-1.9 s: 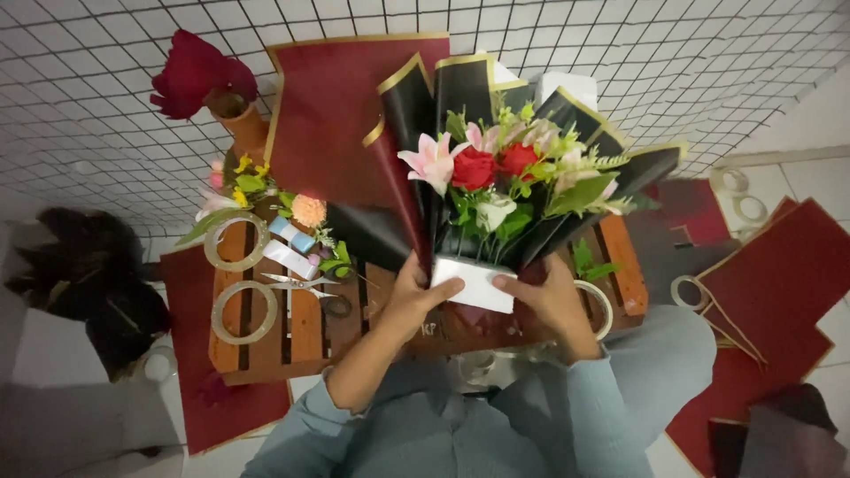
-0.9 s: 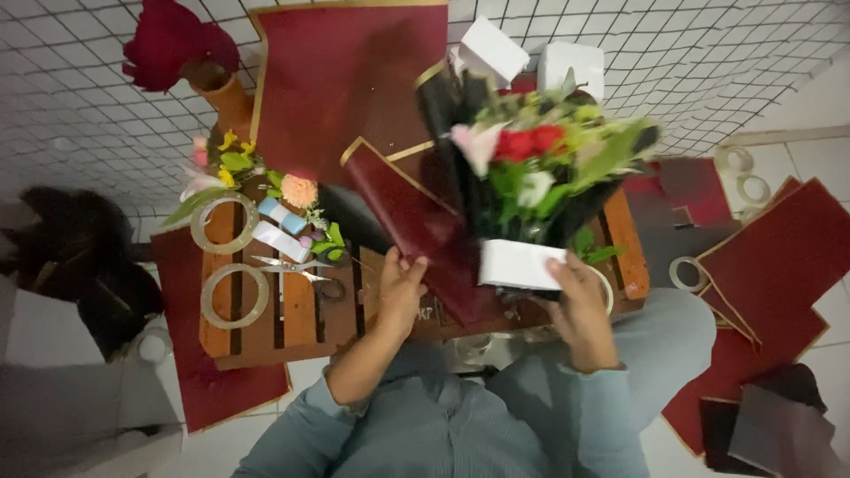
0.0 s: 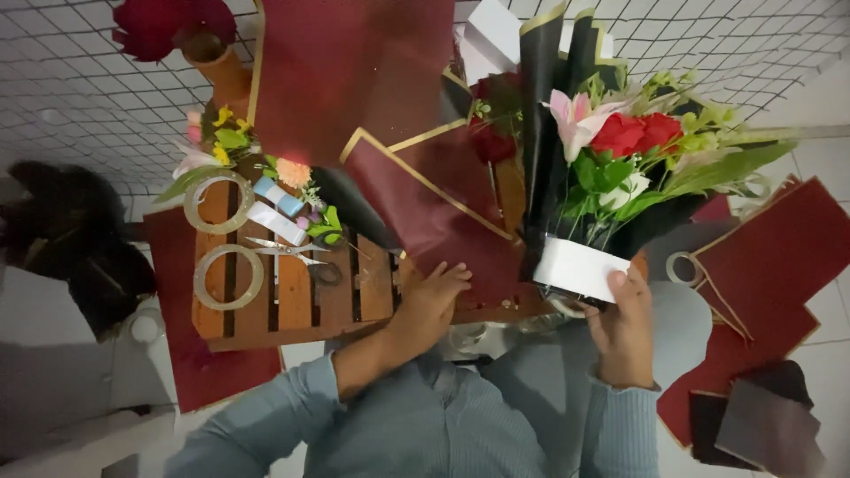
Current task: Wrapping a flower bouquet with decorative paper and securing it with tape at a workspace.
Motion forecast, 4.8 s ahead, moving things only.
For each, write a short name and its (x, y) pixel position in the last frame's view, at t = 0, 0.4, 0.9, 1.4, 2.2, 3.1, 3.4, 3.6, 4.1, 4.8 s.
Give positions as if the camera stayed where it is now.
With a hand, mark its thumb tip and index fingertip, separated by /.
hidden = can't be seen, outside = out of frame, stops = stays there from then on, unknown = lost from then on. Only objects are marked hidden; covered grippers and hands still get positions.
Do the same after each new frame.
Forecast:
flower bouquet in black wrap: (622, 166) (613, 168) (604, 166) (497, 174) (493, 173) (522, 175) (532, 176) (534, 177) (538, 180) (548, 180)
folded maroon wrapping paper: (438, 212) (438, 205) (430, 197) (393, 185) (397, 174) (398, 163) (406, 162) (412, 161) (409, 158) (426, 167)
left hand: (461, 292)/(472, 275) (462, 277)/(456, 273) (452, 259)/(452, 239) (425, 277)/(427, 260) (424, 261)/(424, 239) (435, 263)/(451, 230) (438, 262)/(451, 241) (441, 275)/(450, 212) (480, 286)/(443, 216) (489, 282)/(476, 225)
right hand: (619, 269)/(604, 259) (611, 276)/(597, 261) (597, 273)/(583, 257) (495, 261)/(495, 254) (490, 245)/(489, 242) (512, 275)/(524, 287) (520, 275)/(539, 297) (521, 277)/(534, 238) (522, 278)/(534, 249) (511, 275)/(541, 289)

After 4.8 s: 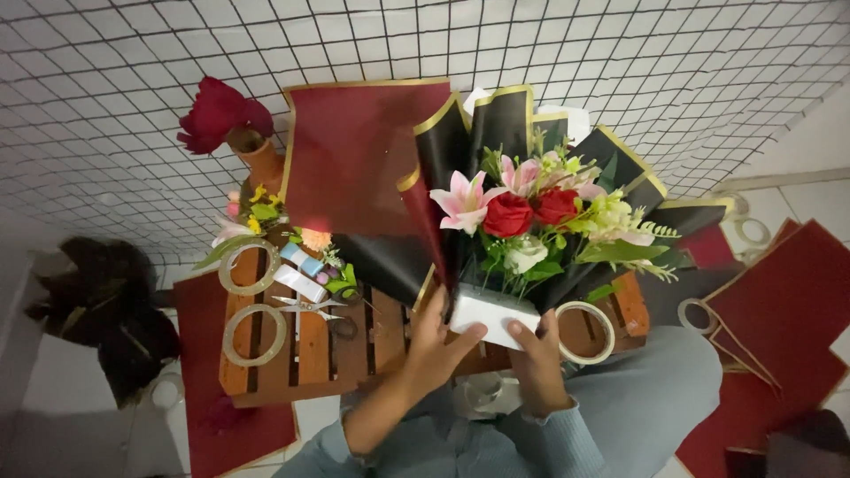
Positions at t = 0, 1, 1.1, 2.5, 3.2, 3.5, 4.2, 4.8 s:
flower bouquet in black wrap: (531, 232) (529, 232) (527, 233) (525, 239) (527, 237) (526, 237) (509, 251) (503, 251)
folded maroon wrapping paper: (425, 226) (428, 228) (428, 229) (408, 214) (413, 216) (414, 219) (427, 251) (421, 249)
left hand: (484, 322)/(472, 273) (473, 325)/(451, 291) (471, 324)/(453, 293) (435, 292)/(447, 290) (471, 324)/(434, 278) (470, 329)/(426, 278) (485, 326)/(447, 291) (478, 323)/(425, 295)
right hand: (508, 319)/(538, 332) (504, 320)/(524, 310) (506, 320)/(534, 330) (505, 326)/(528, 334) (507, 321)/(520, 319) (508, 321)/(521, 315) (519, 316)/(547, 308) (494, 312)/(553, 297)

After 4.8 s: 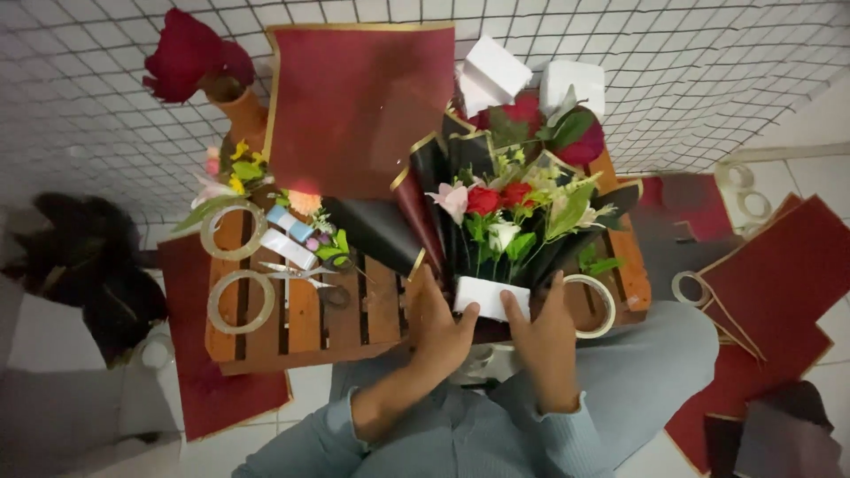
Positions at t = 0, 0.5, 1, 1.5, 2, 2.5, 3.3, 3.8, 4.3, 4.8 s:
clear tape roll: (242, 301) (242, 301) (233, 303) (277, 307) (292, 302) (299, 334) (322, 352) (331, 334) (340, 319) (363, 292)
left hand: (478, 299)/(423, 267) (398, 320)/(384, 287) (249, 327)/(248, 322) (294, 347)/(302, 345) (317, 337)/(313, 331) (291, 326)/(309, 348) (284, 330)/(294, 356) (291, 314)/(293, 340) (307, 308)/(313, 332) (356, 284)/(360, 311)
right hand: (497, 289)/(559, 274) (498, 288)/(568, 255) (303, 332)/(292, 307) (286, 321)/(267, 329) (298, 318)/(282, 301) (295, 331)/(312, 360) (349, 357)/(349, 379) (362, 342)/(349, 357) (354, 310)/(365, 342) (359, 297)/(370, 319)

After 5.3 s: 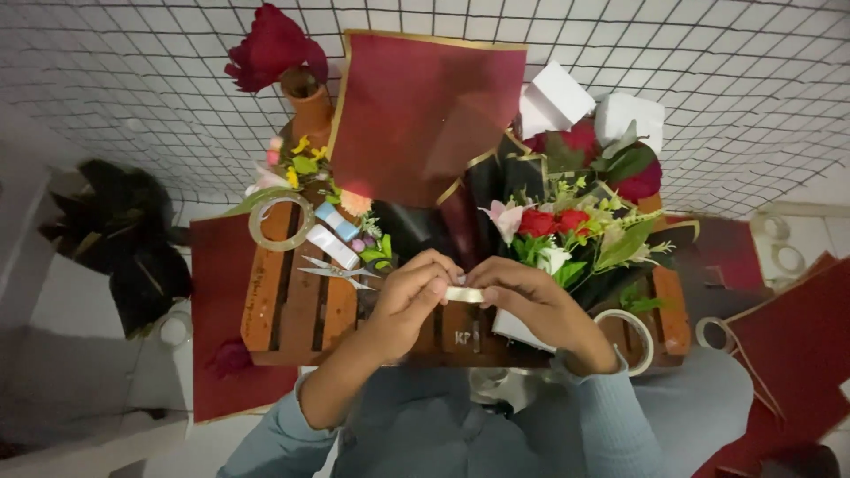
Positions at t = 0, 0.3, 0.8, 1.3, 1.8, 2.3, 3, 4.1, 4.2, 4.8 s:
clear tape roll: (464, 293) (477, 294) (487, 298) (486, 304) (480, 303) (477, 303) (481, 305) (483, 273) (480, 272) (465, 288)
left hand: (441, 277)/(438, 309) (466, 277)/(457, 302) (478, 280)/(468, 309) (478, 286)/(465, 309) (480, 287)/(463, 311) (480, 286)/(461, 308) (485, 288)/(464, 308) (475, 294)/(463, 270) (489, 308)/(479, 269) (482, 321)/(485, 292)
right hand: (480, 283)/(471, 304) (478, 291)/(465, 302) (503, 301)/(479, 307) (509, 302)/(483, 315) (498, 306)/(479, 315) (489, 308)/(473, 312) (495, 307)/(477, 317) (494, 297)/(477, 279) (489, 297)/(475, 280) (485, 302)/(482, 293)

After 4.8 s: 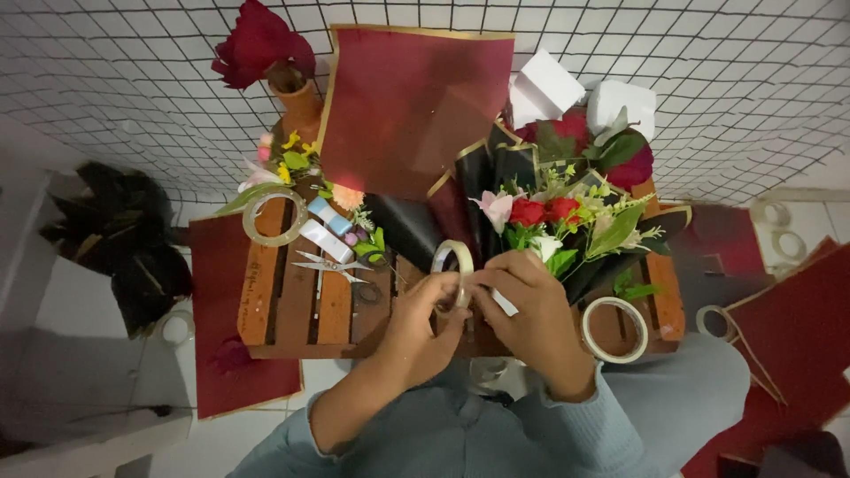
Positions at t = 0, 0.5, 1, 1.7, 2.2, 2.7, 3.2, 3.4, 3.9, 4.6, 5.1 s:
clear tape roll: (453, 272) (443, 298) (422, 326) (413, 307) (402, 306) (368, 307) (333, 301) (332, 293) (352, 298) (392, 312) (402, 309)
black-handled scissors: (340, 268) (340, 268) (340, 268) (340, 268) (340, 268) (340, 268) (340, 268) (363, 273) (437, 287) (444, 271) (443, 270)
left hand: (470, 305)/(473, 277) (452, 303)/(444, 253) (425, 311)/(436, 271) (393, 313)/(417, 279) (373, 311)/(404, 279) (359, 306)/(367, 263) (330, 311)/(344, 269) (322, 311)/(338, 273) (315, 292)/(344, 246) (360, 275)/(398, 242) (374, 265)/(413, 241)
right hand: (472, 285)/(469, 276) (470, 274)/(469, 284) (429, 268)/(431, 264) (413, 329)/(423, 345) (409, 322)/(420, 349) (407, 283)/(396, 305) (354, 289)/(350, 279) (360, 286)/(367, 282) (471, 308)/(454, 275) (495, 302)/(473, 255) (494, 296)/(475, 258)

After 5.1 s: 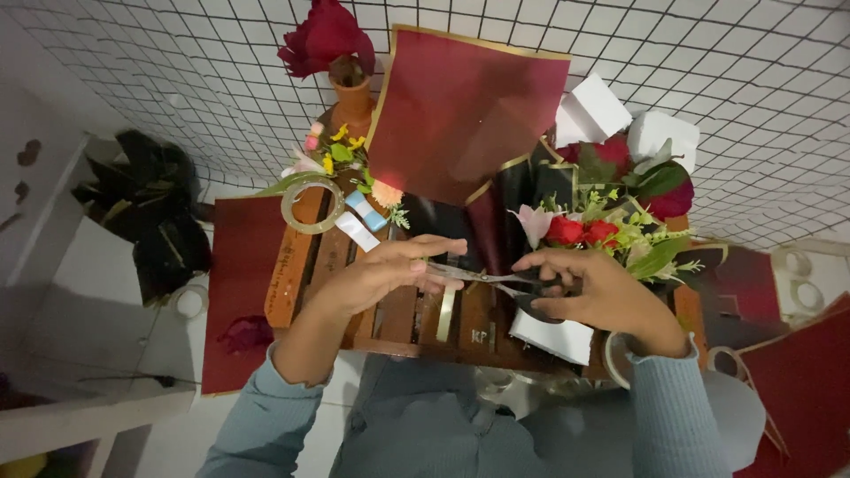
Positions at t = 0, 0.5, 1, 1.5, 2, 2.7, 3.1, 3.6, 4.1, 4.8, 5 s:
clear tape roll: (448, 312) (445, 307) (450, 311) (423, 296) (376, 265) (363, 245) (350, 233) (374, 246) (371, 258) (371, 287) (371, 287)
black-handled scissors: (489, 279) (492, 274) (493, 276) (491, 287) (422, 294) (407, 271) stops
left hand: (427, 265)/(462, 247) (429, 257)/(464, 243) (429, 255)/(468, 249) (393, 250)/(436, 230) (359, 266)/(384, 248) (344, 238)/(390, 235) (373, 256)/(407, 249) (363, 249)/(369, 208) (356, 243)/(335, 208) (466, 306)/(458, 275) (519, 326)/(481, 283)
right hand: (535, 310)/(518, 271) (532, 307)/(519, 272) (533, 312)/(519, 279) (524, 323)/(513, 279) (432, 324)/(445, 306) (409, 281)/(406, 254) (397, 272)/(398, 276) (444, 290)/(448, 276) (373, 274)/(400, 215) (520, 310)/(559, 258) (547, 321)/(600, 274)

